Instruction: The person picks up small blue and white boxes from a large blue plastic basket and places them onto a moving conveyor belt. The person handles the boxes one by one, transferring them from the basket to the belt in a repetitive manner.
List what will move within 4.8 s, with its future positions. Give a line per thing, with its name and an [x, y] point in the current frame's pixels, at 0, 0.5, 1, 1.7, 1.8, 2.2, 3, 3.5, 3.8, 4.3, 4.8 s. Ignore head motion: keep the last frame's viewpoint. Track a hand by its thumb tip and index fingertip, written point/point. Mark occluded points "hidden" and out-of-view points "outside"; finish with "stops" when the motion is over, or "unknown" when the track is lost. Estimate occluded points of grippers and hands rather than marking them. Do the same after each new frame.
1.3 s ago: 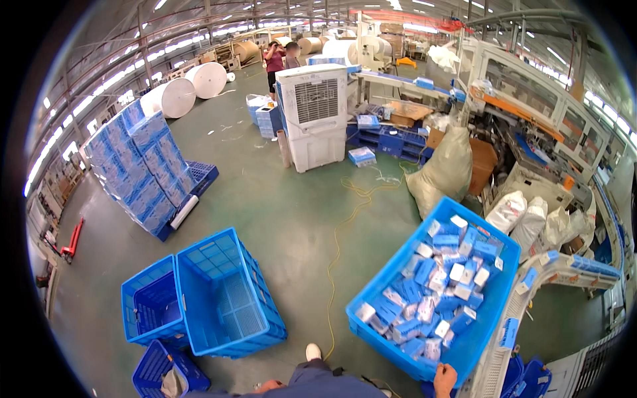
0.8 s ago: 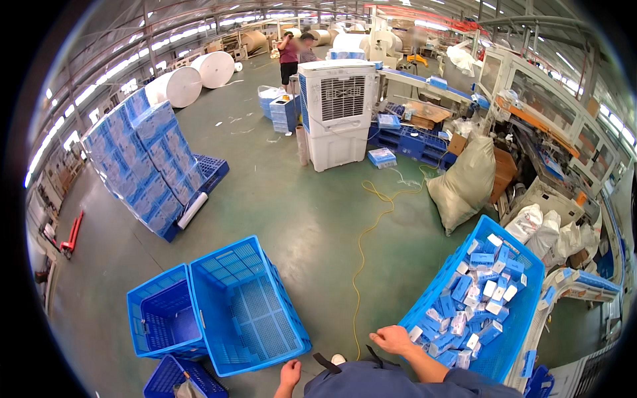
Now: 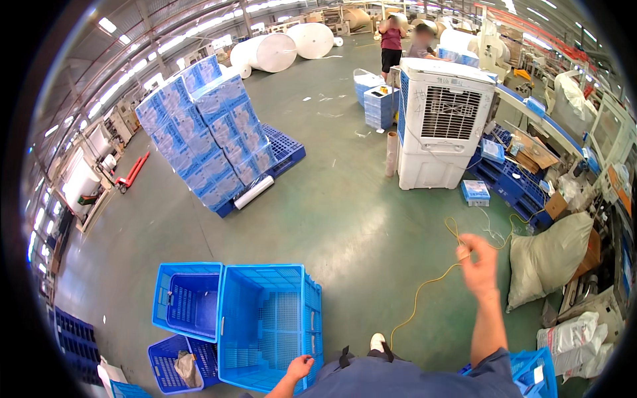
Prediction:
left hand: [313, 362]/[310, 359] [316, 340]/[314, 345] [297, 203]/[295, 207] [306, 184]/[306, 191] [303, 177]/[304, 182] [287, 110]/[287, 113] [291, 101]/[289, 102] [311, 94]/[311, 95] [319, 98]/[320, 101] [313, 99]/[315, 101] [290, 102]/[290, 104]

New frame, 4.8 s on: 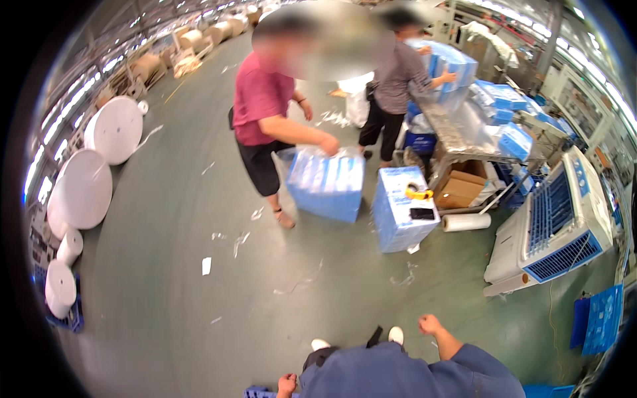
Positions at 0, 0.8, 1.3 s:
left hand: [293, 371]/[293, 370] [196, 339]/[198, 342] [175, 277]/[178, 283]
right hand: [419, 323]/[417, 325] [270, 277]/[275, 278] [226, 218]/[230, 221]

